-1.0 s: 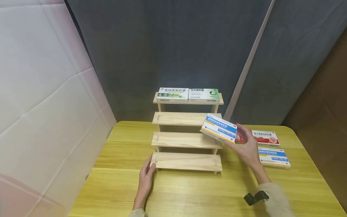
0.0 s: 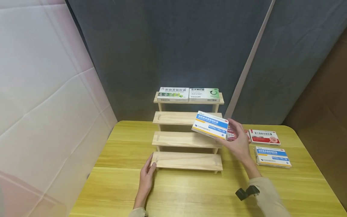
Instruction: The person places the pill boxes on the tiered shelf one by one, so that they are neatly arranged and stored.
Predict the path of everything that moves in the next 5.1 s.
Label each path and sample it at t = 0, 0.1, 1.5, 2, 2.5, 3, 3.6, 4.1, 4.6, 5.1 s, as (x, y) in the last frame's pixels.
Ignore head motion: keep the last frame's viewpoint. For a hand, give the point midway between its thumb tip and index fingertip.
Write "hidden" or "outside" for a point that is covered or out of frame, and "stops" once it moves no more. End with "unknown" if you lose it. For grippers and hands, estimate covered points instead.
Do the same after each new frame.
blue and white pill box: (210, 125) (208, 126) (195, 124) (193, 124) (190, 124) (185, 123) (177, 121) (175, 119) (174, 118) (173, 117)
right hand: (214, 128) (212, 128) (199, 127) (197, 127) (194, 126) (188, 125) (181, 122) (178, 120) (177, 118) (176, 117)

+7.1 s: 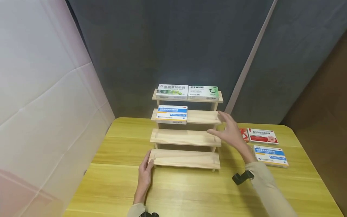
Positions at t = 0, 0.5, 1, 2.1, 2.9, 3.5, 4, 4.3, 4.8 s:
right hand: (205, 120) (217, 123) (230, 129) (251, 145) (261, 154) (269, 159) stops

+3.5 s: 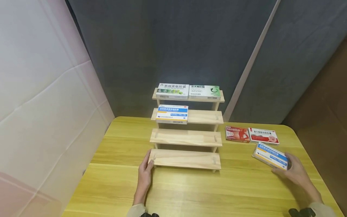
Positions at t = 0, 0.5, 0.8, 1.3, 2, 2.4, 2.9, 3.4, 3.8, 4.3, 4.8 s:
blue and white pill box: (270, 156) (270, 157) (270, 158) (267, 156) (262, 148) (259, 145) (255, 139) (251, 135) (243, 130) (233, 125) (223, 121)
right hand: (271, 160) (272, 162) (272, 162) (271, 160) (265, 153) (263, 149) (258, 144) (253, 141) (246, 137) (236, 131) (226, 126)

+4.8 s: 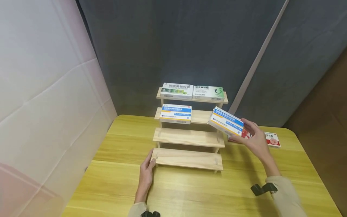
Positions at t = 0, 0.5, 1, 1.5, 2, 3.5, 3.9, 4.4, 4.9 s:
blue and white pill box: (226, 122) (218, 119) (213, 117) (209, 116) stops
right hand: (228, 127) (221, 122) (217, 119) (212, 117) (210, 116) (230, 126) (229, 131) (232, 137) (233, 138)

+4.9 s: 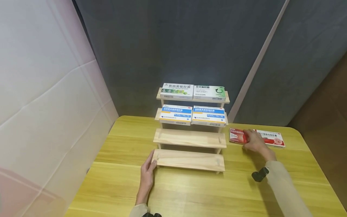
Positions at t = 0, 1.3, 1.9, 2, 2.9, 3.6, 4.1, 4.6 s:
red pill box: (240, 136) (240, 141) (240, 142) (240, 142) (243, 146) (245, 148) (246, 148) (248, 148)
right hand: (235, 138) (236, 145) (238, 146) (238, 146) (241, 150) (244, 154) (245, 155) (248, 155)

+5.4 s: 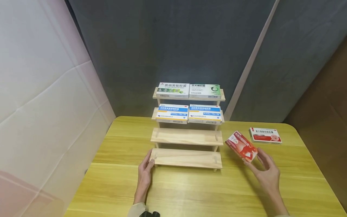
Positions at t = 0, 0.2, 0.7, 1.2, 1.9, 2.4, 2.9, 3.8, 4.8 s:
red pill box: (241, 146) (240, 147) (235, 147) (231, 148) (223, 148) (216, 147) (211, 146) (201, 144) (189, 139)
right hand: (243, 155) (242, 156) (238, 156) (234, 156) (227, 154) (219, 153) (214, 151) (204, 148) (193, 143)

